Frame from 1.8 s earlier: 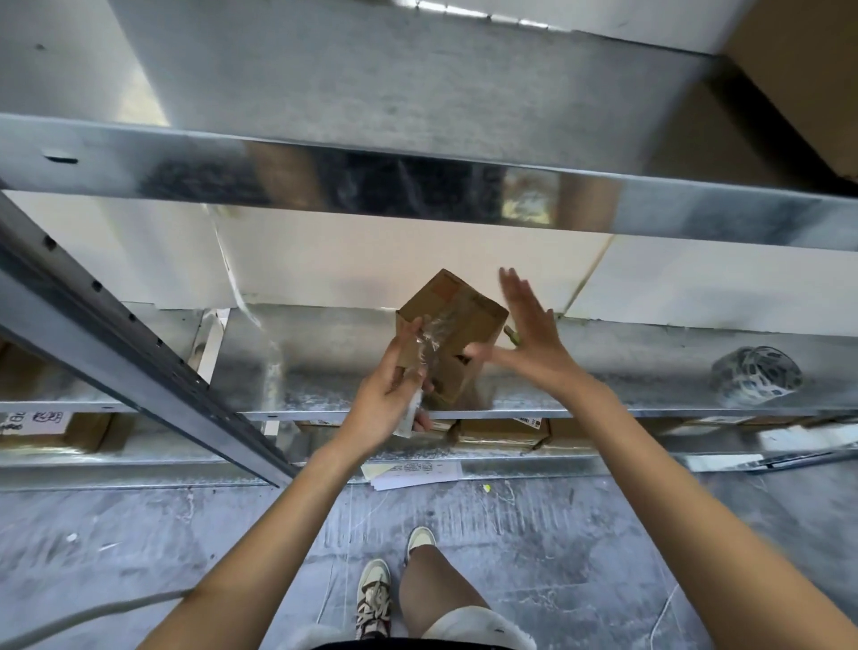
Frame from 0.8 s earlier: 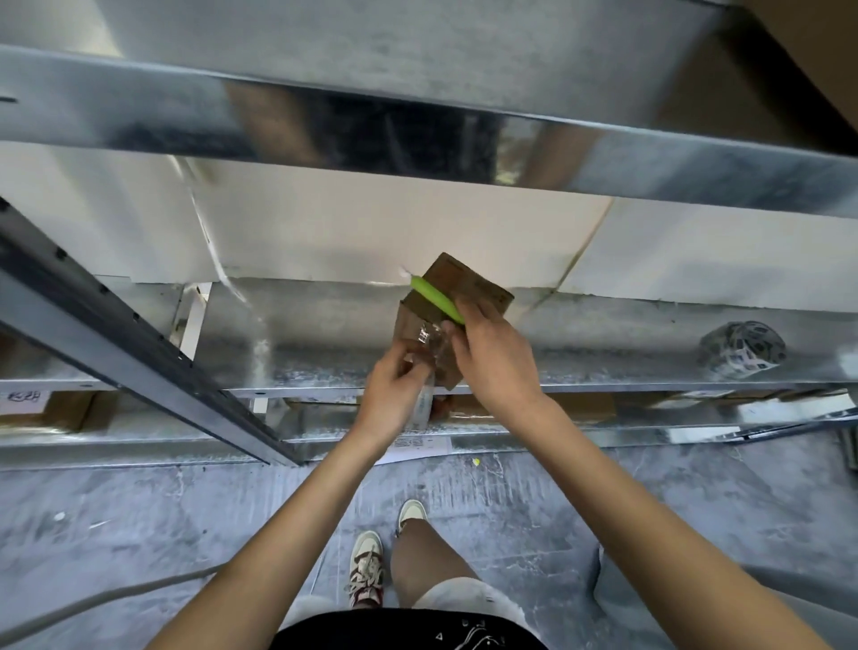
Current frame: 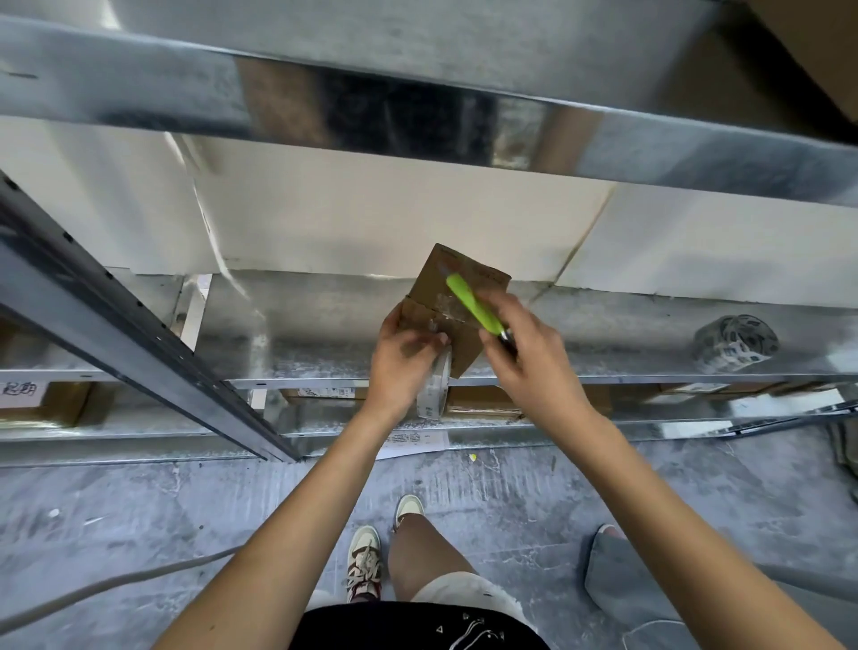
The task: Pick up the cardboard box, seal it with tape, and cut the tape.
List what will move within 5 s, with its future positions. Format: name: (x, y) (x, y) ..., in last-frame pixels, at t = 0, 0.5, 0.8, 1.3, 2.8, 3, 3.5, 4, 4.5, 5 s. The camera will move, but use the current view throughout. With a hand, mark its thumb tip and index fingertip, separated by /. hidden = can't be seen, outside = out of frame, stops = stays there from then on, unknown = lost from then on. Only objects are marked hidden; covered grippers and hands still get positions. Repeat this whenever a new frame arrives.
small cardboard box with shipping label: (453, 308) (458, 306) (456, 306) (480, 295) (472, 292) (461, 310) (431, 332) (432, 327) (432, 332) (431, 320)
roll of clear tape: (433, 383) (439, 383) (437, 382) (408, 366) (238, 314) stops
green utility knife: (476, 306) (464, 338) (462, 334) (488, 318) (556, 340) stops
left hand: (447, 337)/(450, 342) (445, 340)/(453, 346) (443, 337)/(448, 344) (411, 341)/(417, 328) (290, 333)/(273, 288) (354, 306)/(346, 278) (411, 303)/(401, 281) (408, 305)/(400, 282) (410, 299)/(402, 280) (387, 310)/(371, 273)
right hand: (484, 332)/(475, 291) (480, 342)/(465, 326) (479, 334)/(468, 326) (500, 324)/(482, 299) (483, 338)/(505, 250) (482, 310)/(500, 261) (465, 262)/(465, 255) (418, 330)/(425, 292) (416, 413)/(420, 361) (440, 357)/(461, 314)

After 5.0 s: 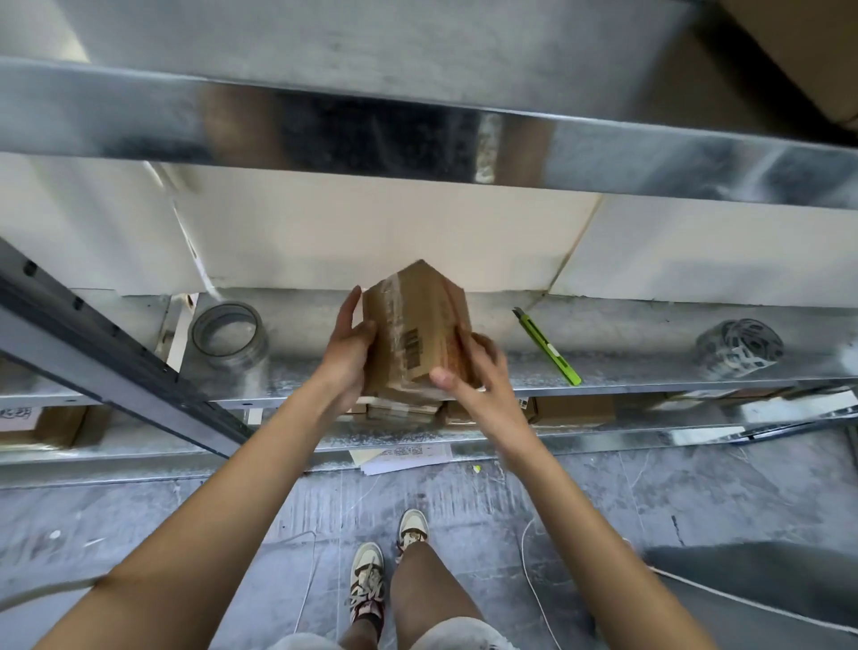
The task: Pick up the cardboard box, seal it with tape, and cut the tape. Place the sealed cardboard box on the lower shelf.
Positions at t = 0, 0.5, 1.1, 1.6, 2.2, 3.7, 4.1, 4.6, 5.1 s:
small cardboard box with shipping label: (416, 335) (432, 322) (442, 318) (436, 323) (434, 322) (500, 420) (484, 392) (485, 394) (547, 438)
left hand: (372, 326)/(356, 289) (375, 327)/(346, 285) (405, 364)/(387, 282) (418, 368)/(397, 285) (405, 368)/(401, 324) (467, 429)/(462, 423) (454, 382)/(446, 373) (457, 397)/(447, 388) (575, 375)/(558, 416)
right hand: (422, 375)/(446, 329) (477, 374)/(448, 319) (399, 339)/(391, 306) (478, 313)/(486, 287) (486, 310)/(461, 326) (525, 423)/(514, 422) (503, 376)/(502, 380) (517, 381)/(524, 384) (587, 416)/(577, 411)

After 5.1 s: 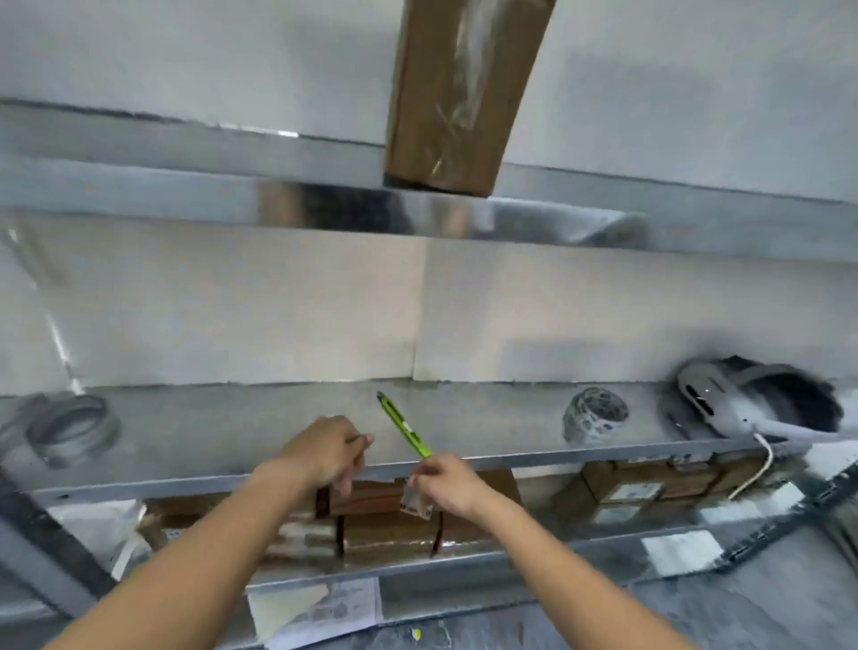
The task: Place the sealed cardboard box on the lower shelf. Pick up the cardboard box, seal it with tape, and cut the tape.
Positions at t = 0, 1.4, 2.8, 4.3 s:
plain brown cardboard box: (463, 87) (319, 220) (236, 409) (232, 412)
roll of clear tape: (70, 428) (70, 428) (70, 428) (221, 336)
left hand: (375, 419)/(358, 461) outside (162, 365)/(145, 341) (193, 336)/(213, 306)
right hand: (413, 472)/(412, 474) (447, 223)/(443, 75) (238, 368)/(273, 342) (254, 350)/(251, 340)

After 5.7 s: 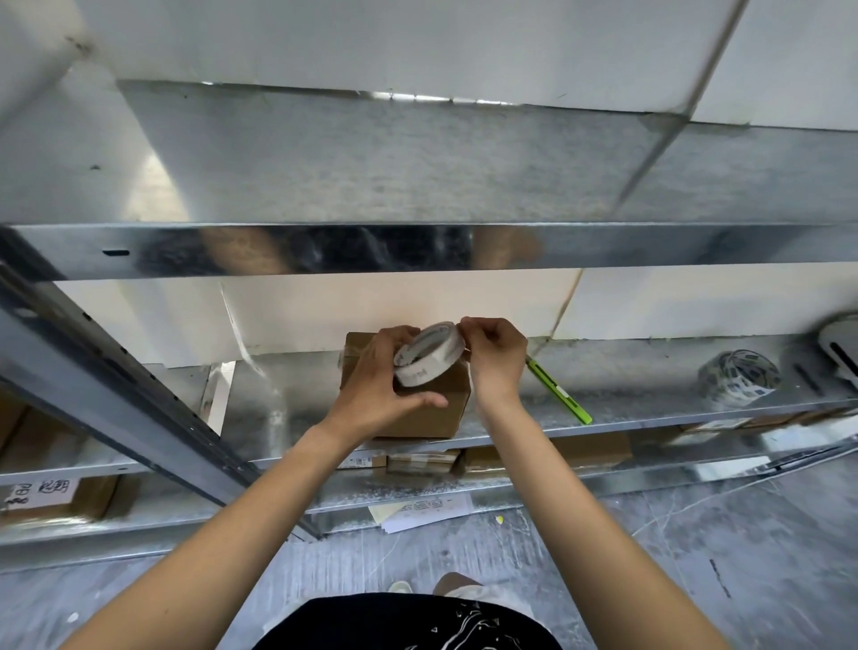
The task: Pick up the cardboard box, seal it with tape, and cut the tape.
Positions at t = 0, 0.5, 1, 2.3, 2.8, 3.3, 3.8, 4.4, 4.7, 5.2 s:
roll of clear tape: (429, 354) (420, 344) (421, 343) (419, 343) (421, 344) (406, 345) (336, 338) (320, 340) (310, 334) (306, 359)
left hand: (450, 394)/(417, 345) (396, 348)/(394, 333) (392, 341)/(395, 321) (389, 349)/(395, 322) (395, 345)/(396, 313) (365, 341)/(370, 329) (295, 337)/(324, 292) (275, 339)/(316, 301) (265, 347)/(300, 318) (288, 369)/(312, 342)
right hand: (463, 320)/(462, 325) (499, 347)/(496, 346) (473, 370)/(472, 369) (457, 369)/(460, 391) (447, 368)/(438, 346) (410, 399)/(452, 340) stops

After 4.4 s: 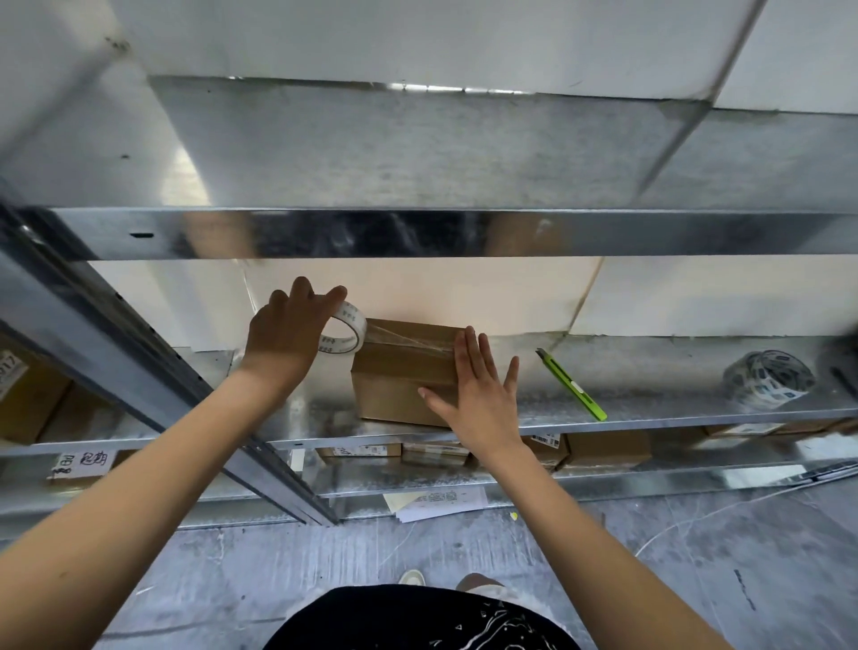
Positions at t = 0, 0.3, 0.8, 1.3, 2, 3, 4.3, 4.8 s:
plain brown cardboard box: (409, 375) (411, 372) (408, 369) (408, 370) (387, 377) (397, 379) (410, 367) (405, 376)
roll of clear tape: (335, 327) (325, 322) (321, 346) (321, 330) (302, 400) (312, 423) (334, 375) (405, 318)
left hand: (292, 325)/(331, 290) (283, 333)/(316, 306) (305, 355)/(328, 329) (291, 320)/(325, 300) (328, 357)/(300, 381) (328, 383)/(326, 399) (345, 366)/(358, 376) (375, 315)/(360, 309)
right hand: (423, 385)/(464, 332) (425, 384)/(464, 333) (425, 389)/(464, 334) (426, 388)/(462, 332) (362, 379)/(430, 315) (337, 425)/(333, 384) (376, 371)/(412, 313) (441, 347)/(452, 312)

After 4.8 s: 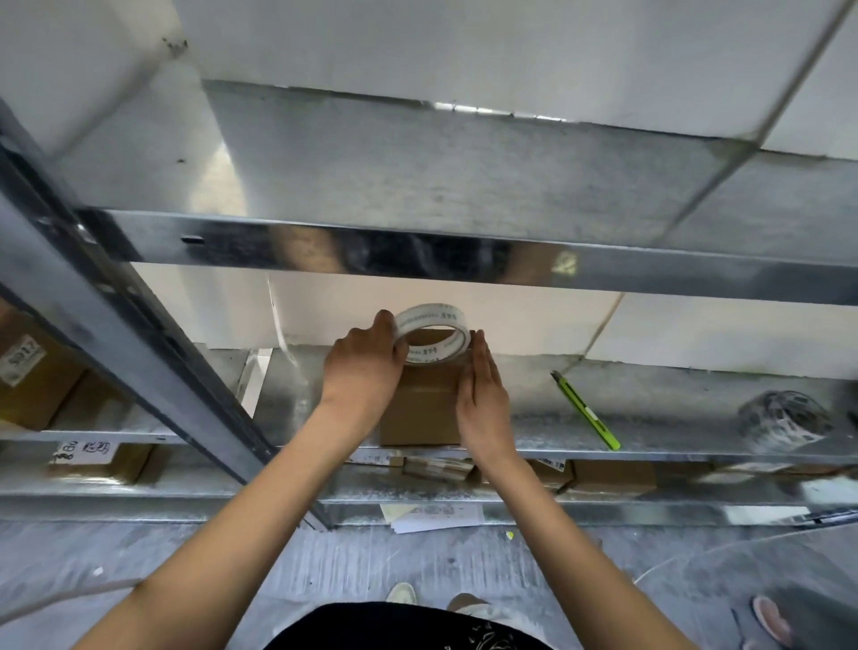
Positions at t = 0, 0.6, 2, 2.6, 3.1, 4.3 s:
plain brown cardboard box: (425, 391) (426, 388) (431, 384) (487, 382) (468, 396) (454, 384)
roll of clear tape: (430, 334) (369, 339) (343, 362) (474, 330) (473, 344) (372, 367)
left hand: (401, 329)/(385, 322) (323, 324)/(331, 311) (324, 363)/(319, 312) (457, 335)/(457, 345) (449, 345)/(433, 342) (332, 372)/(353, 342)
right hand: (463, 365)/(476, 330) (447, 374)/(472, 335) (372, 388)/(387, 330) (525, 359)/(535, 323) (493, 382)/(499, 353) (485, 376)/(496, 341)

